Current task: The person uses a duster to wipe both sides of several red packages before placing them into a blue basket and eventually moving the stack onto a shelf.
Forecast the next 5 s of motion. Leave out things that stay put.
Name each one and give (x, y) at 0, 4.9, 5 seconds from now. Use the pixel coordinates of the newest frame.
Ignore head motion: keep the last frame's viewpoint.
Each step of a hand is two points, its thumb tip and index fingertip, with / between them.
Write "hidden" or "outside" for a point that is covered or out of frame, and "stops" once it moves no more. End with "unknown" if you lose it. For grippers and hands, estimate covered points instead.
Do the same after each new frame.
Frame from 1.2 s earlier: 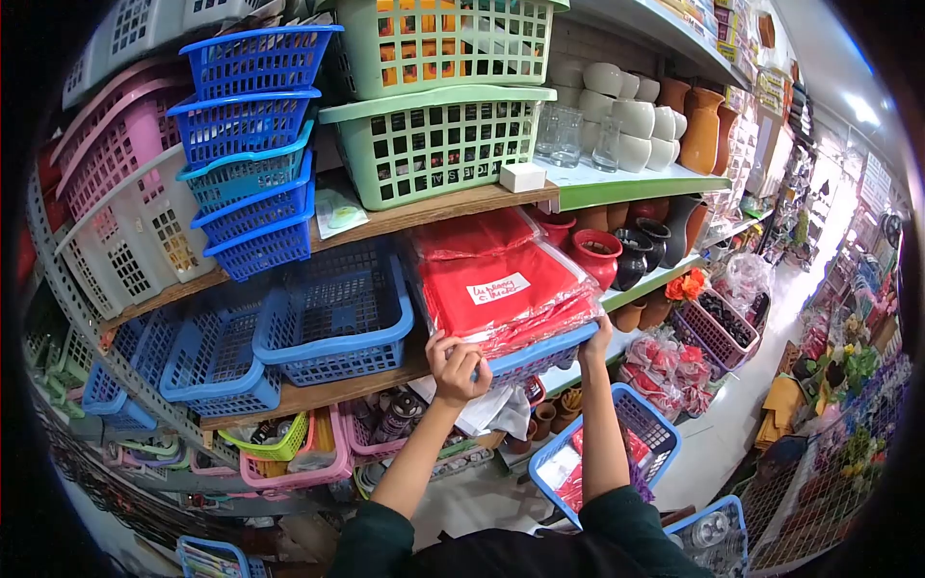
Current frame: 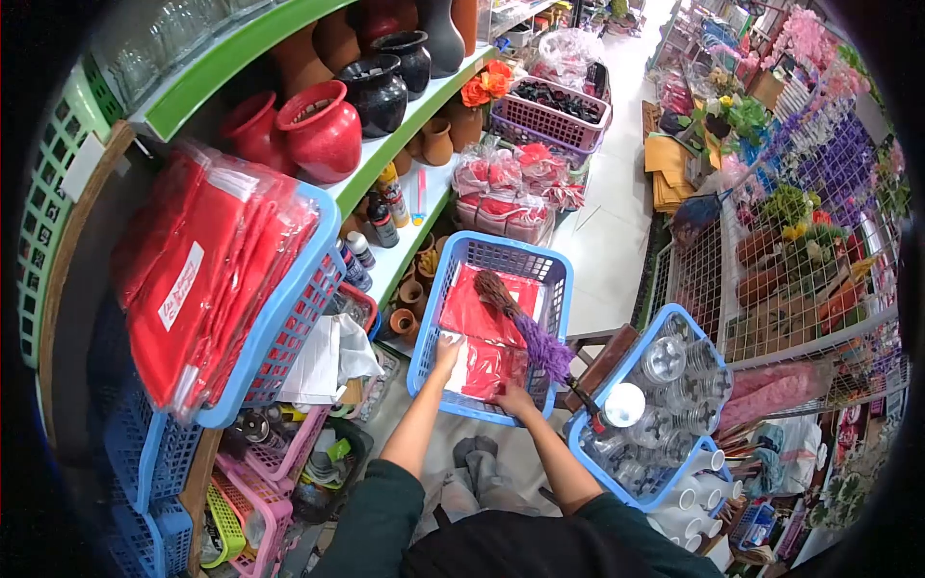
red and white cloth package: (484, 367) (545, 376) (583, 367)
right hand: (490, 394)/(504, 383) (654, 383)/(615, 353) (684, 392)/(653, 357)

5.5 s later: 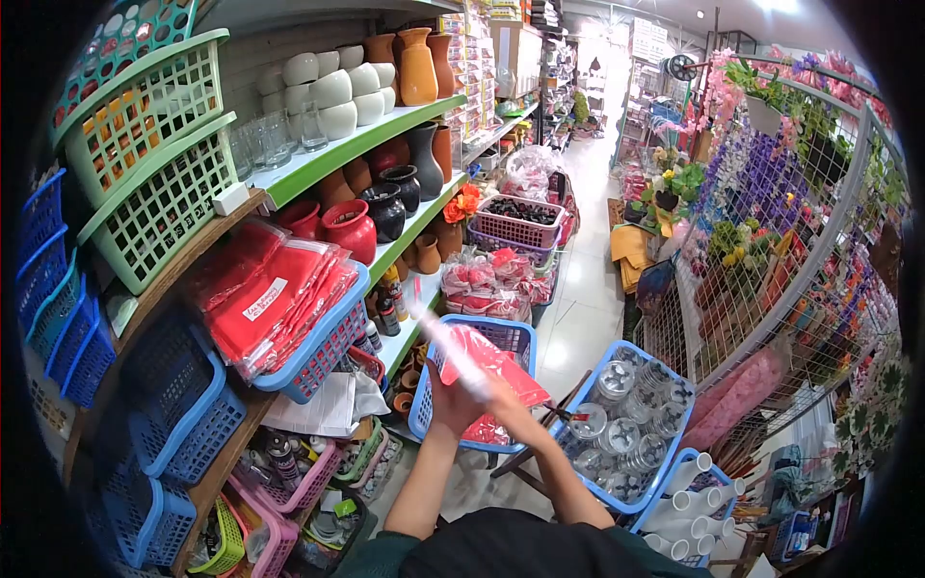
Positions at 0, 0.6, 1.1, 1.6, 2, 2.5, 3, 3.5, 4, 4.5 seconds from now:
brown and purple feather duster: hidden (514, 386) (482, 352) (499, 368) (481, 372) (513, 373) (443, 426) (524, 393) stops
red and white cloth package: (477, 361) hidden hidden hidden hidden hidden (433, 386) (436, 404) (453, 395) (456, 363)
right hand: (480, 399)/(476, 372) (534, 401)/(538, 381) (529, 407)/(532, 396) (551, 419)/(554, 409) (556, 426)/(556, 413) (562, 420)/(564, 406) (536, 440)/(521, 423) (539, 408)/(540, 392) (533, 379)/(522, 382) (526, 340)/(529, 319)

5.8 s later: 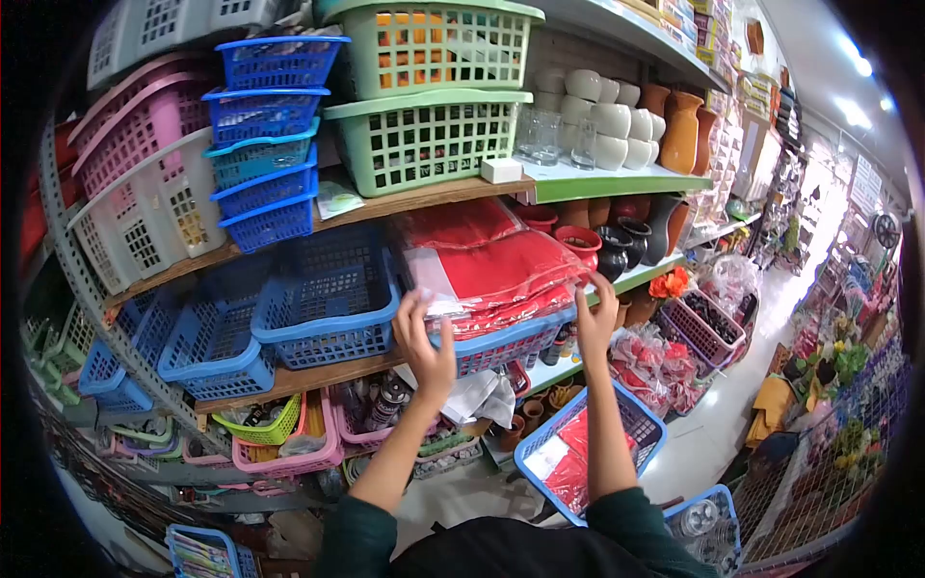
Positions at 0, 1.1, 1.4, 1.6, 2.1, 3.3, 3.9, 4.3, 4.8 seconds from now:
brown and purple feather duster: (612, 481) (612, 481) (612, 481) (612, 481) (612, 481) (623, 451) (631, 467) (588, 466) (625, 461)
red and white cloth package: (564, 465) (562, 466) (558, 469) (560, 469) (567, 454) (542, 462) (588, 431) (596, 428) (583, 428)
left hand: (447, 320)/(432, 303) (543, 477)/(532, 458) (533, 471)/(528, 464) (537, 473)/(531, 464) (535, 433)/(531, 432) (533, 462)/(537, 440) (565, 438)/(575, 416) (568, 428)/(581, 408) (552, 423)/(570, 407)
right hand: (580, 293)/(591, 277) (569, 480)/(582, 469) (574, 481)/(586, 468) (575, 479)/(580, 473) (588, 463)/(591, 465) (634, 497)/(645, 490) (639, 545)/(651, 533) stops

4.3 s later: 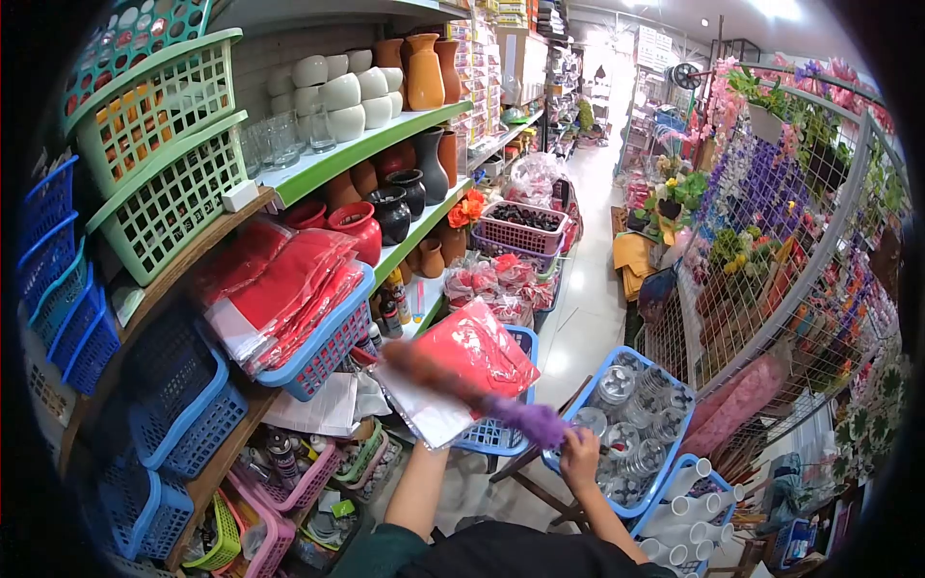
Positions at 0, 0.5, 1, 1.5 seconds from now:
brown and purple feather duster: (484, 402) (512, 379) (522, 362) (491, 381)
red and white cloth package: (454, 370) (441, 377) (436, 375) (431, 383)
left hand: (435, 383)/(432, 360) (417, 388)/(420, 366) (408, 382)/(419, 359) (396, 391)/(414, 370)
right hand: (564, 445)/(565, 427) (565, 439)/(567, 422) (563, 433)/(567, 418) (541, 435)/(543, 420)

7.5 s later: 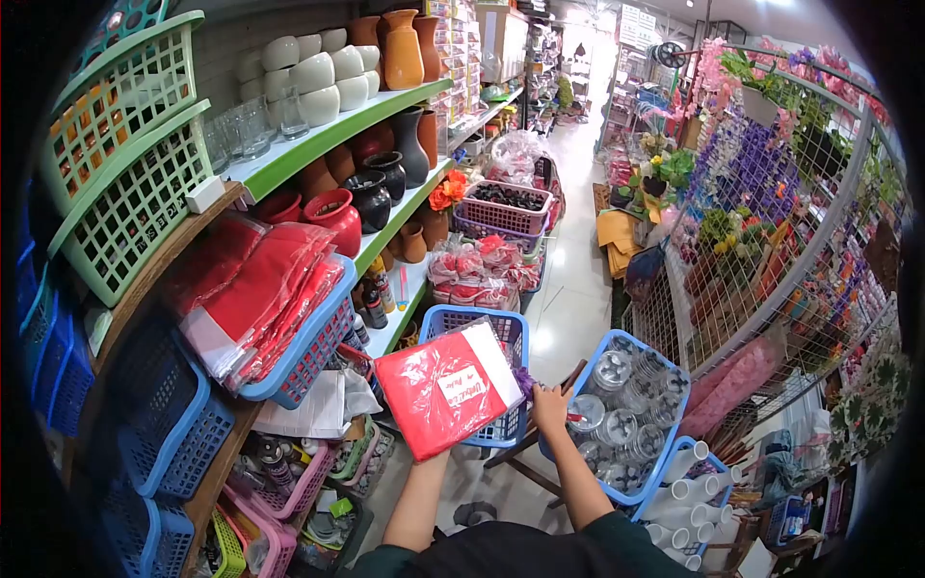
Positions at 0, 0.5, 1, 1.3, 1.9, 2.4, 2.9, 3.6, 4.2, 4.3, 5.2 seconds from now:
brown and purple feather duster: (528, 383) hidden hidden hidden hidden hidden hidden (473, 367) (500, 365) (498, 362) (512, 305)
red and white cloth package: hidden (462, 381) (448, 368) (392, 367) (249, 284) (232, 280) (222, 269) (213, 266) stops
red cloth package: hidden hidden hidden hidden (463, 365) (463, 365) (463, 365) (463, 365) (463, 365) (463, 365) (464, 335)
right hand: (538, 400)/(538, 390) (550, 365)/(530, 360) (524, 352)/(525, 324) (464, 335)/(460, 305) (292, 235)/(284, 226) (263, 284)/(264, 273) (257, 286)/(249, 266) (379, 377)/(364, 349) (533, 401)/(530, 381) (533, 397)/(529, 380) (513, 363)/(519, 363)

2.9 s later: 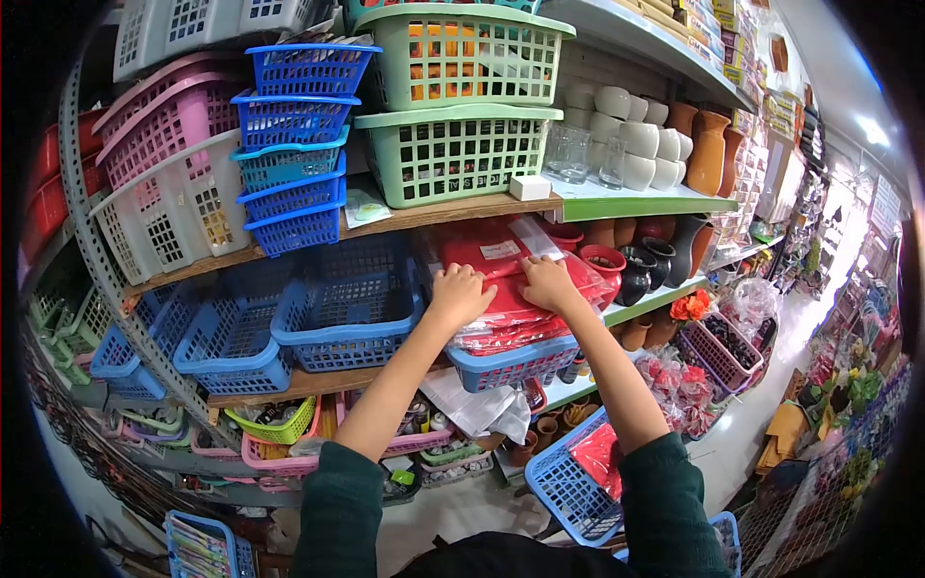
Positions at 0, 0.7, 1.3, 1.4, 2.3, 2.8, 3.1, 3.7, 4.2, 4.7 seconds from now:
brown and purple feather duster: hidden (640, 465) (634, 479) (636, 476) (683, 437) (721, 439) (741, 417) (670, 446) (670, 458) (651, 468)
red cloth package: (600, 458) (600, 458) (600, 458) (600, 458) (633, 436) (650, 417) (630, 439) (615, 434) (601, 435) (592, 439)
left hand: (494, 291)/(481, 280) (562, 415)/(567, 394) (582, 491)/(581, 479) (584, 486)/(577, 479) (619, 432)/(624, 432) (606, 410)/(639, 405) unknown
right hand: (522, 285)/(523, 265) (564, 422)/(571, 394) (633, 524)/(645, 507) (637, 521)/(645, 506) (649, 484)/(653, 488) (671, 469)/(675, 468) (676, 476)/(687, 468) (659, 528)/(676, 519) (649, 536)/(656, 536) (642, 543)/(651, 543)

